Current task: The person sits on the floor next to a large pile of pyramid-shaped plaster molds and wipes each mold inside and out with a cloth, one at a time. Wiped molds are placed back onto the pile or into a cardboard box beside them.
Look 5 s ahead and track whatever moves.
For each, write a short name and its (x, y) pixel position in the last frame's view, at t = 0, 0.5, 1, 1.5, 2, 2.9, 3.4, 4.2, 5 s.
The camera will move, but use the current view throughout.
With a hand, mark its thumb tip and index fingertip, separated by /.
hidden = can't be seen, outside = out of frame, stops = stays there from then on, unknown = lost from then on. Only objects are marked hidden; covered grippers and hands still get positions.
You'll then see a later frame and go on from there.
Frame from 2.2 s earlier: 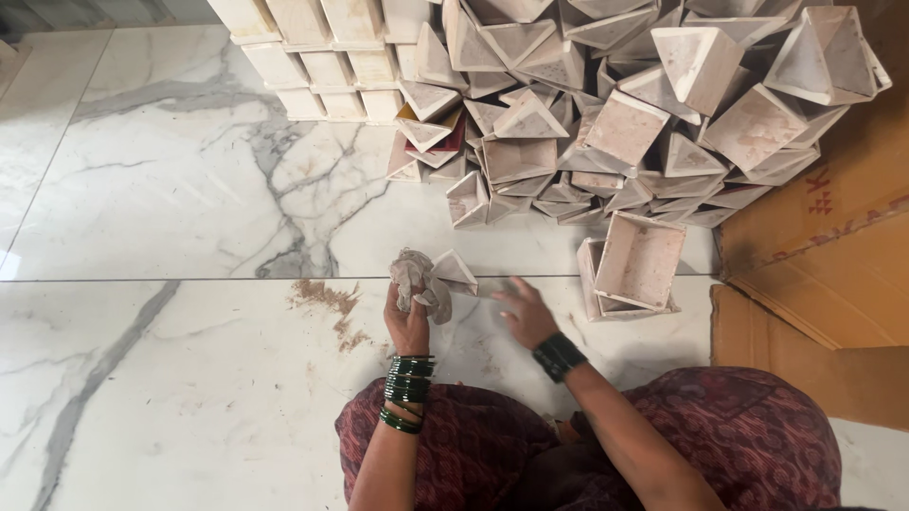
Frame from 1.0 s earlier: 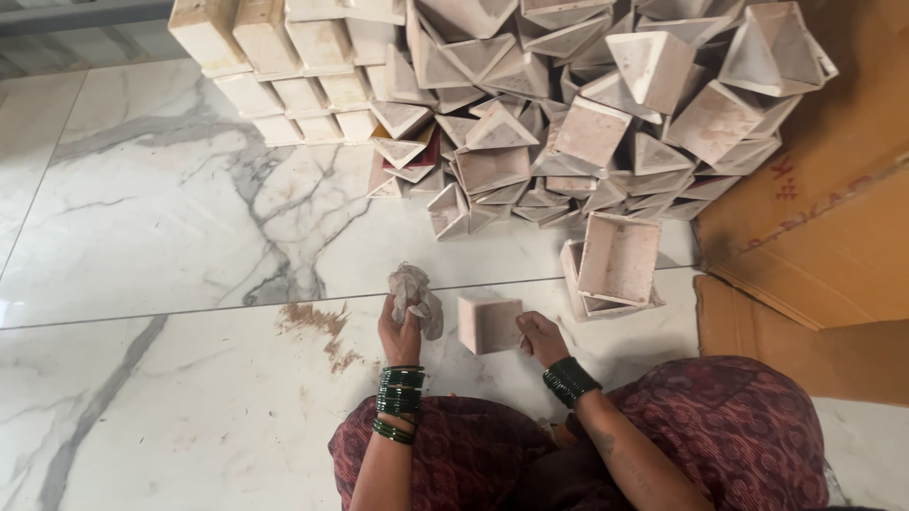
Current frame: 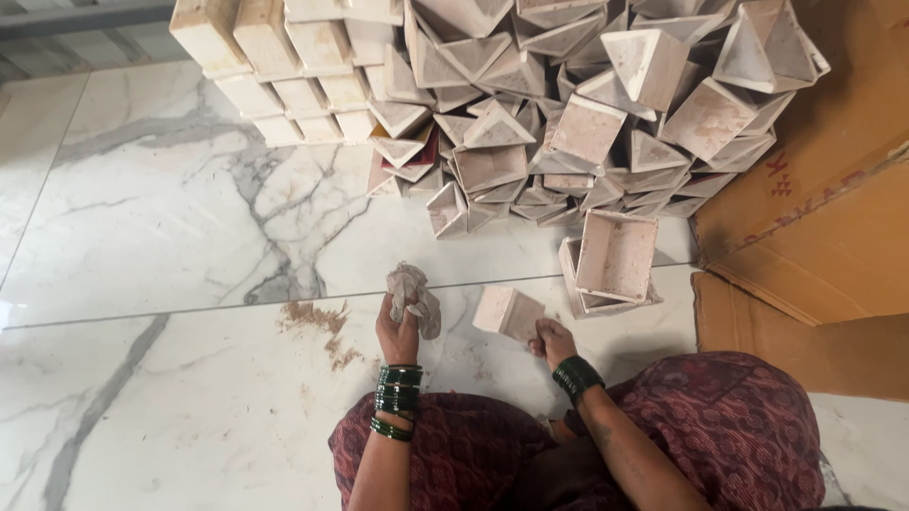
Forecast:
crumpled grey cloth: (412, 295) (412, 294) (416, 294) (417, 298) (463, 333) (566, 330) (519, 326) (541, 277) (432, 308)
pale triangular plaster mold: (508, 314) (510, 312) (565, 255) (601, 251) (616, 258) stops
left hand: (412, 302)/(407, 286) (413, 302)/(405, 285) (415, 300)/(415, 289) (416, 304)/(415, 293) (465, 341)/(468, 329) (471, 395)/(467, 363) (485, 433)/(492, 428) (507, 446)/(521, 446) (552, 476)/(567, 483)
right hand: (533, 308)/(528, 312) (532, 304)/(526, 311) (588, 271)/(582, 274) (606, 282)/(612, 262) (470, 361)/(473, 314) (566, 342)/(581, 333) (545, 327)/(539, 303) (536, 297)/(530, 285) (436, 313)/(429, 291)

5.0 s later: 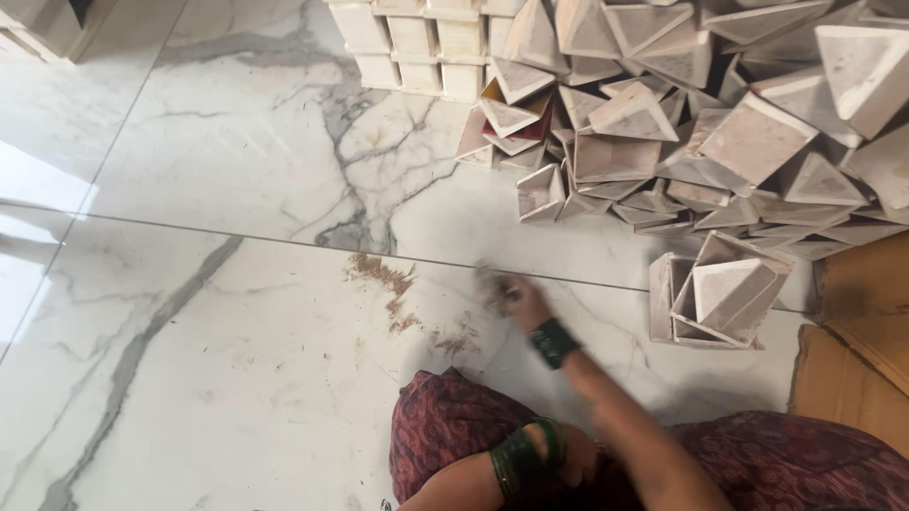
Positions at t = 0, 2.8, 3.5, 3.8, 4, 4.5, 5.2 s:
crumpled grey cloth: (491, 288) (372, 288) (384, 309) (478, 239) (507, 276) (553, 303) (550, 341)
right hand: (494, 295)/(492, 271) (392, 299)/(378, 302) (404, 317)/(366, 308) (491, 257)/(474, 229) (513, 297)/(497, 277) (577, 326)/(549, 310) (553, 349)/(543, 344)

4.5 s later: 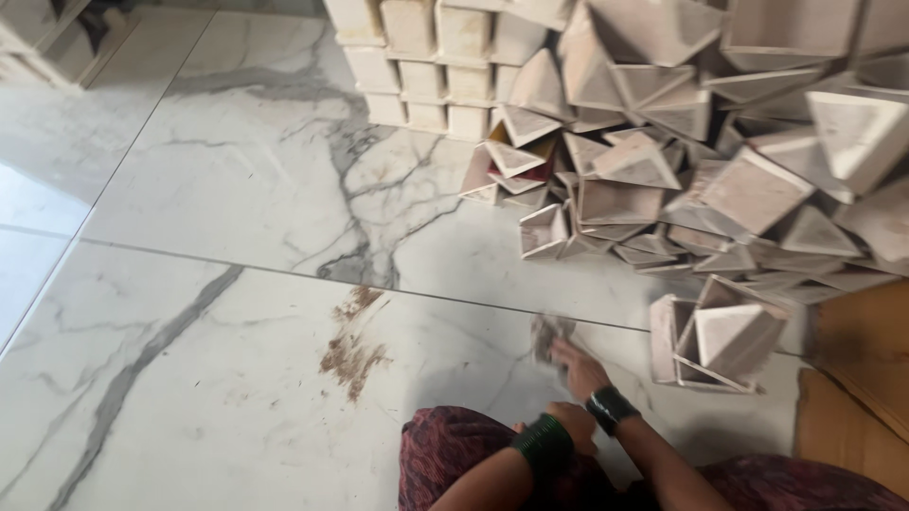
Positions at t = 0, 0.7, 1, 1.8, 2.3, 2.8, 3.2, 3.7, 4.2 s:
crumpled grey cloth: (551, 338) (549, 378) (536, 361) (525, 376) (499, 352) (499, 353) (492, 342) stops
pale triangular plaster mold: (734, 335) (734, 335) (734, 335) (734, 335) (723, 329) (749, 319) (587, 344) (594, 358) (599, 371)
left hand: (606, 461)/(600, 445) (566, 413)/(559, 392) (555, 405)/(576, 358) (514, 381)/(548, 354) (496, 363)/(503, 321) (497, 363)/(505, 326) (490, 349)/(495, 309) (494, 343)/(486, 309) (484, 340)/(501, 325)
right hand: (575, 363)/(547, 345) (553, 386)/(542, 381) (548, 366)/(539, 354) (554, 379)/(550, 360) (652, 335)/(710, 317) (705, 340)/(710, 324) (602, 352)/(580, 341) (607, 358)/(583, 351) (603, 361)/(589, 356)

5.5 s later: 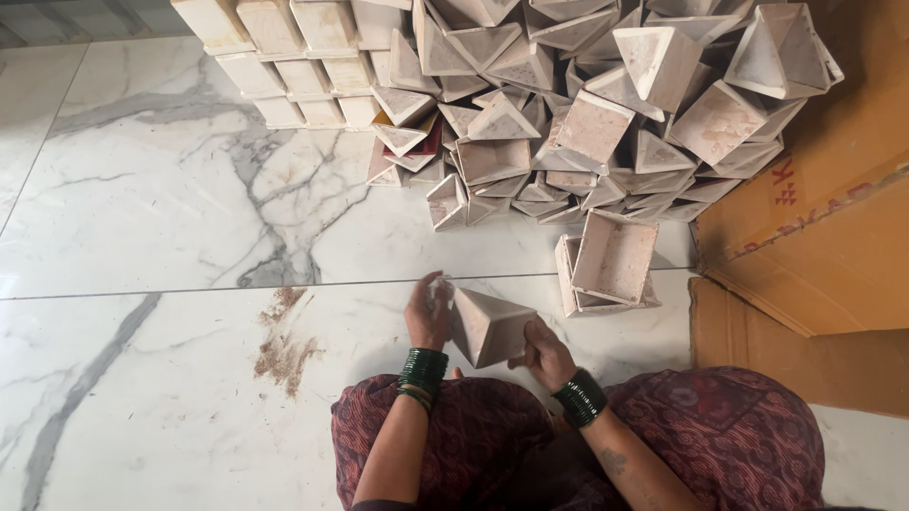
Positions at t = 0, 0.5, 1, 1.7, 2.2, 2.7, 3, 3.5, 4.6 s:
crumpled grey cloth: (442, 294) (493, 316) (441, 291) (467, 321) (507, 323) (493, 324) (461, 295) (467, 309) hidden
pale triangular plaster mold: (489, 325) (480, 325) (480, 342) (500, 304) (498, 312) (502, 356) (487, 353) (501, 338) (481, 335)
left hand: (441, 283)/(437, 274) (500, 311)/(488, 316) (450, 283)/(439, 284) (482, 302)/(483, 287) (509, 328)/(510, 320) (510, 313)/(498, 322) (471, 287)/(464, 295) (490, 300)/(482, 317) (503, 317)/(486, 324)
right hand: (528, 319)/(518, 325) (506, 338)/(495, 324) (512, 346)/(504, 335) (510, 335)/(521, 291) (517, 329)/(508, 324) (506, 337)/(495, 334) (508, 351)/(492, 341) (524, 336)/(515, 320) (497, 351)/(487, 345)

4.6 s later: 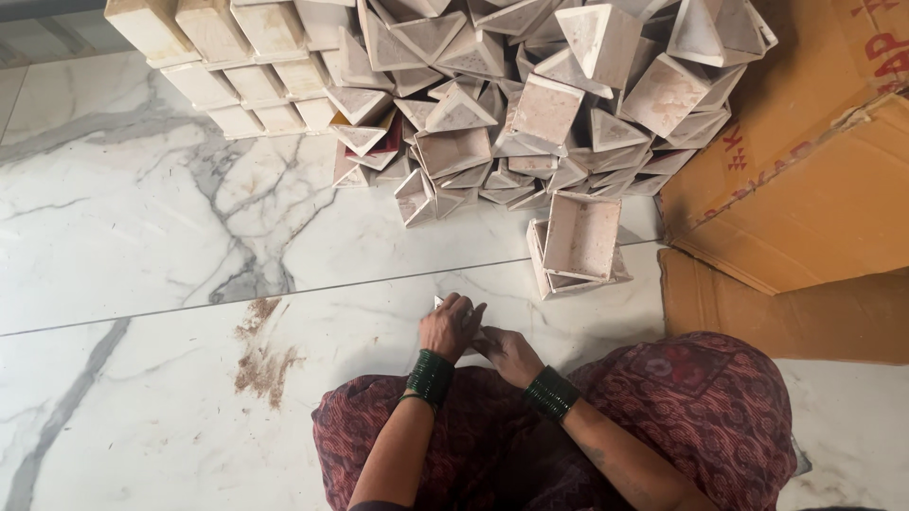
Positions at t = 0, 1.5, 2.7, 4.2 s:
crumpled grey cloth: hidden (440, 287) (483, 326) (466, 317)
pale triangular plaster mold: (463, 326) (502, 309) (489, 328) (492, 337)
left hand: (483, 306)/(467, 315) (432, 294)/(432, 272) (498, 342)/(505, 328) (480, 313)/(475, 306)
right hand: (480, 341)/(470, 335) (515, 318)/(522, 284) (497, 340)/(499, 304) (482, 349)/(492, 306)

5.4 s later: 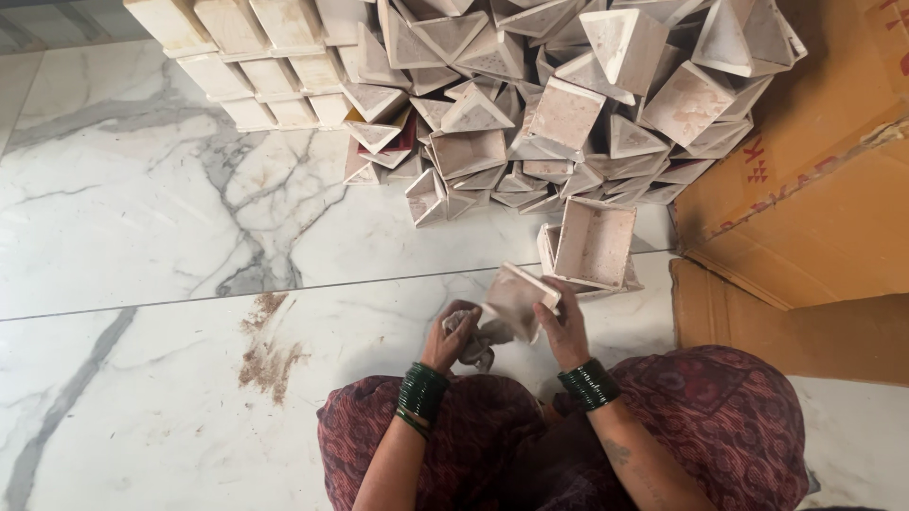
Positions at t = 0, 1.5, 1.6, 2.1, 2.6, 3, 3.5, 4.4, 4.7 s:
crumpled grey cloth: (473, 338) (471, 315) (470, 315) (478, 311) (480, 307) (480, 308) (475, 303) (473, 307) (483, 305)
pale triangular plaster mold: (521, 299) (469, 269) (469, 268) (473, 263) (475, 262) (477, 264) (468, 259) (480, 255) (507, 133)
pale triangular plaster mold: (474, 111) (471, 112) (469, 113) (464, 106) (452, 82) (418, 106) (408, 113) stops
left hand: (479, 316)/(481, 313) (454, 276)/(459, 278) (453, 275)/(456, 276) (456, 273)/(459, 269) (461, 270)/(460, 261) (461, 272)/(459, 262) (453, 267)/(453, 259) (455, 267)/(461, 261) (457, 265)/(466, 258)
right hand: (536, 305)/(542, 279) (490, 161)/(483, 106) (490, 152)/(477, 105) (505, 156)/(505, 114) (511, 131)/(506, 88) (488, 137)/(460, 106) (478, 180)/(477, 130) (504, 255)/(501, 223) (485, 180)/(524, 114)

